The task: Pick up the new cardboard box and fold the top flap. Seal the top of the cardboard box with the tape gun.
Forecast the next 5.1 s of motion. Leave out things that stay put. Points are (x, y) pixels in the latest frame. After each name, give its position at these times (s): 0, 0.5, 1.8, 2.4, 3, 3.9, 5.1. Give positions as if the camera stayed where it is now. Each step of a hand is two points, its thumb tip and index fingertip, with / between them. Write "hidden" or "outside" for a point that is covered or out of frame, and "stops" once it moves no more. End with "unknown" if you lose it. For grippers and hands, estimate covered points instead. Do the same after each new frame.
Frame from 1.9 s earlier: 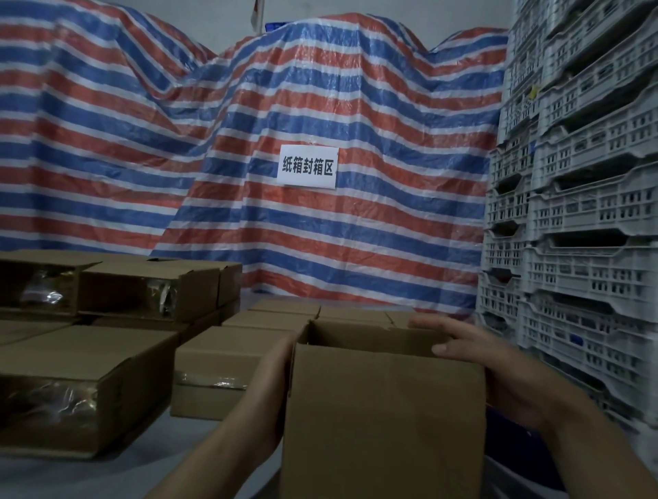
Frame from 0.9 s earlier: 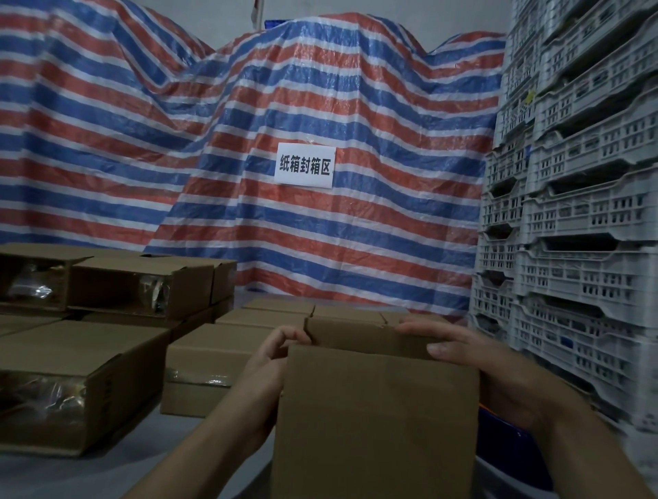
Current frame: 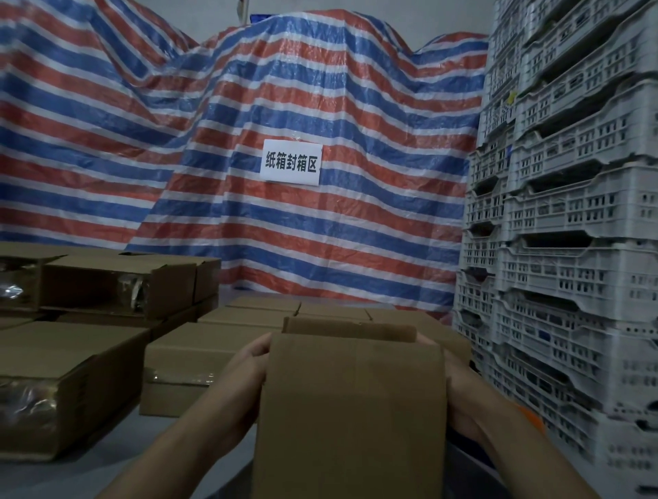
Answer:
brown cardboard box: (353, 412) (351, 413) (351, 429) (349, 440) (350, 447) stops
orange and blue tape gun: (509, 424) (509, 424) (509, 424) (509, 424) (509, 424) (491, 365) (369, 325)
left hand: (301, 353)/(312, 346) (273, 322)/(311, 338) (299, 351)/(303, 322) (288, 356)/(304, 352) (398, 408)/(384, 357) (354, 313)/(368, 343) (295, 317)/(304, 323)
right hand: (389, 357)/(389, 364) (395, 364)/(393, 366) (393, 366)/(379, 333) (392, 363)/(374, 362) (412, 337)/(391, 346) (476, 320)/(499, 369) (360, 269)/(370, 304)

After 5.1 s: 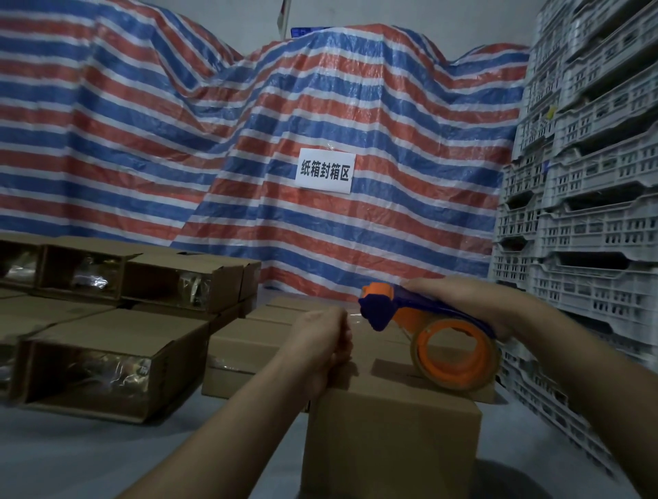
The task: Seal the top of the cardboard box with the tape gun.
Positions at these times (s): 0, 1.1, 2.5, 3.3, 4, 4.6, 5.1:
orange and blue tape gun: (432, 334) (426, 353) (485, 352) (499, 365) (546, 382) (570, 385) (541, 383)
left hand: (342, 321)/(352, 327) (304, 359)/(300, 378) (336, 354)/(329, 369) (435, 410)/(402, 382) (443, 414)/(401, 393) (489, 429)/(456, 379) (486, 432)/(454, 379)
right hand: (401, 282)/(407, 314) (373, 311)/(397, 328) (415, 311)/(452, 332) (428, 325)/(471, 340) (471, 338)/(517, 355) (498, 326)/(536, 356) (470, 348)/(507, 336)

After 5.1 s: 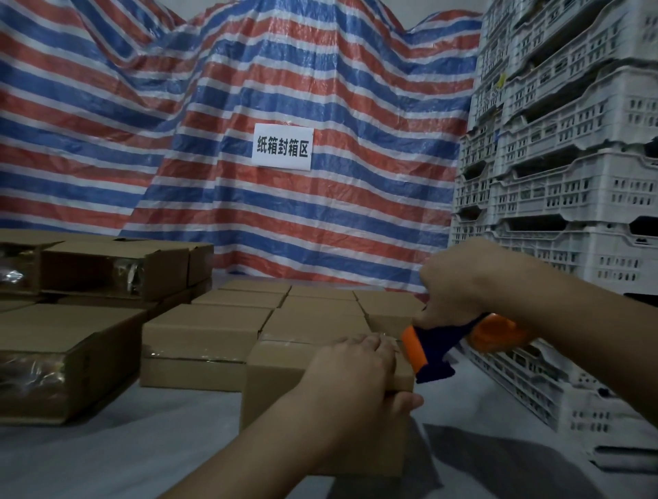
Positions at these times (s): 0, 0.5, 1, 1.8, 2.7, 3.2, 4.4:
brown cardboard box: (327, 406) (324, 407) (307, 409) (307, 409) (305, 410) (308, 407) (307, 392)
orange and blue tape gun: (468, 340) (477, 312) (425, 364) (452, 390) (452, 390) (430, 383) (460, 429)
left hand: (419, 392)/(393, 345) (416, 392)/(391, 342) (406, 393)/(390, 331) (411, 417)/(384, 318) (259, 374)/(240, 313) (260, 369)/(244, 325) (249, 374)/(247, 348)
right hand: (408, 313)/(443, 298) (425, 321)/(439, 305) (408, 344)/(438, 363) (380, 296)/(356, 299) (348, 389)/(378, 334) (415, 358)/(426, 350) (355, 400)/(353, 375)

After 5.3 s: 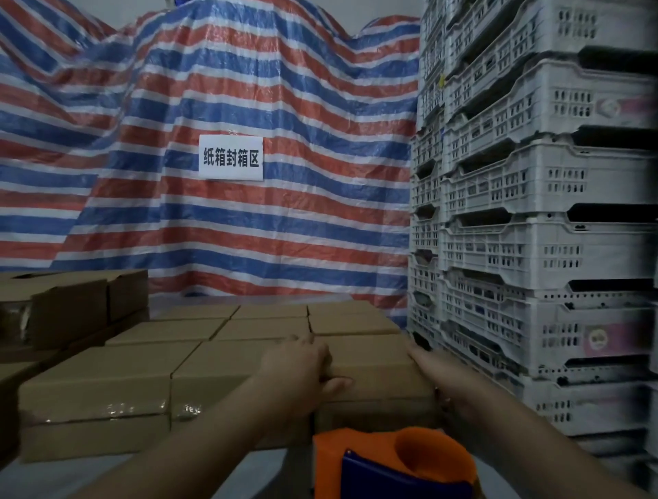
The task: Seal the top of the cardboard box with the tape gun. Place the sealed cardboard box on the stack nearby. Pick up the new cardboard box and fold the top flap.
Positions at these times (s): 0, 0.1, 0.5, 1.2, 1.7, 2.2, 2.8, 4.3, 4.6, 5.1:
brown cardboard box: (372, 381) (373, 381) (378, 381) (396, 370) stops
brown cardboard box: (46, 312) (46, 312) (46, 312) (46, 312) (46, 312) (37, 316) (48, 316) (261, 400) (257, 426) (253, 430)
left hand: (351, 378)/(325, 362) (351, 376)/(323, 363) (354, 376)/(328, 358) (103, 300)/(90, 337) (22, 351)/outside outside outside (60, 282)/(143, 321) (55, 343)/(140, 358) (61, 348)/(142, 362)
right hand: (404, 334)/(406, 353) (404, 333)/(403, 355) (406, 335)/(406, 351) (180, 315)/(186, 332) (105, 346)/(134, 366) (2, 314)/(56, 264) (40, 299)/(24, 292) (269, 323)/(280, 330) (259, 357)/(283, 348) (282, 326)/(263, 336)

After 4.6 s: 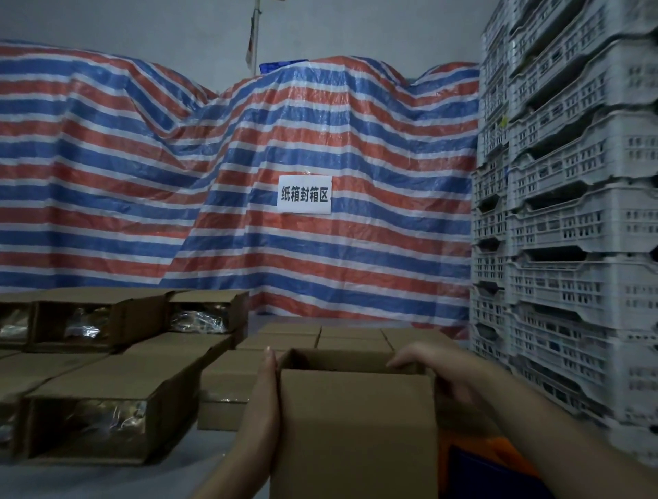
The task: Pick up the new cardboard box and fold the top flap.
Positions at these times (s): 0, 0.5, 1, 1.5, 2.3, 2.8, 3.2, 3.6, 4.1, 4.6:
brown cardboard box: (357, 427) (356, 429) (356, 432) (357, 432) (355, 435) (353, 441) (352, 442) (354, 443) (353, 442) (353, 452)
left hand: (265, 339)/(309, 355) (266, 343)/(306, 359) (269, 349)/(305, 365) (289, 364)/(292, 359) (302, 394)/(314, 380) (300, 378)/(313, 366) (302, 380)/(316, 368) (306, 379)/(312, 363) (279, 363)/(315, 392) (291, 401)/(313, 391)
right hand: (382, 364)/(393, 360) (403, 341)/(385, 348) (385, 366)/(379, 369) (386, 379)/(372, 366) (427, 364)/(410, 355) (415, 367)/(403, 348) (407, 364)/(395, 350) (416, 366)/(398, 391) (430, 371)/(392, 376) (403, 392)/(389, 397)

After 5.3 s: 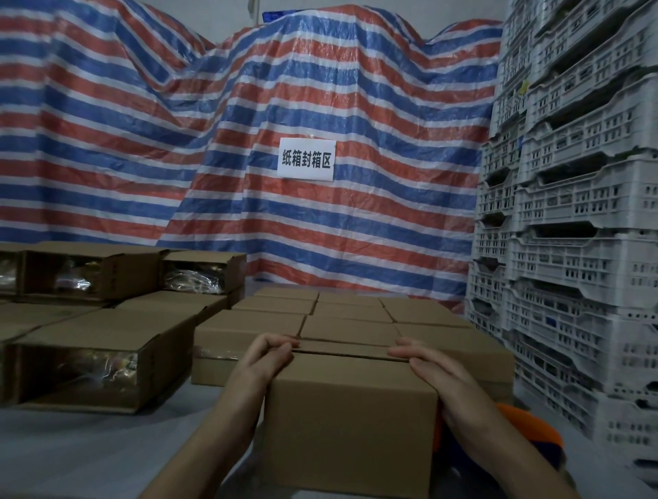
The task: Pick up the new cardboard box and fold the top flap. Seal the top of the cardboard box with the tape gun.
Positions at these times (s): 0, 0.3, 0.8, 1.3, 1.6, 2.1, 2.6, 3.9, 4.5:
orange and blue tape gun: (504, 437) (504, 437) (504, 437) (488, 436) (493, 407) (375, 303) (354, 312) (344, 337) (348, 337)
left hand: (289, 346)/(298, 351) (294, 339)/(303, 348) (401, 391)/(370, 363) (400, 383)/(374, 350) (380, 332)/(382, 339) (300, 270)/(335, 320) (306, 302)/(301, 313) (260, 350)/(258, 370) (263, 346)/(275, 373)
right hand: (404, 358)/(383, 350) (402, 357)/(384, 355) (401, 352)/(380, 354) (446, 397)/(483, 429) (470, 363)/(507, 411) (356, 245)/(357, 274) (338, 254)/(344, 283) (324, 292)/(344, 310) (323, 298)/(345, 312)

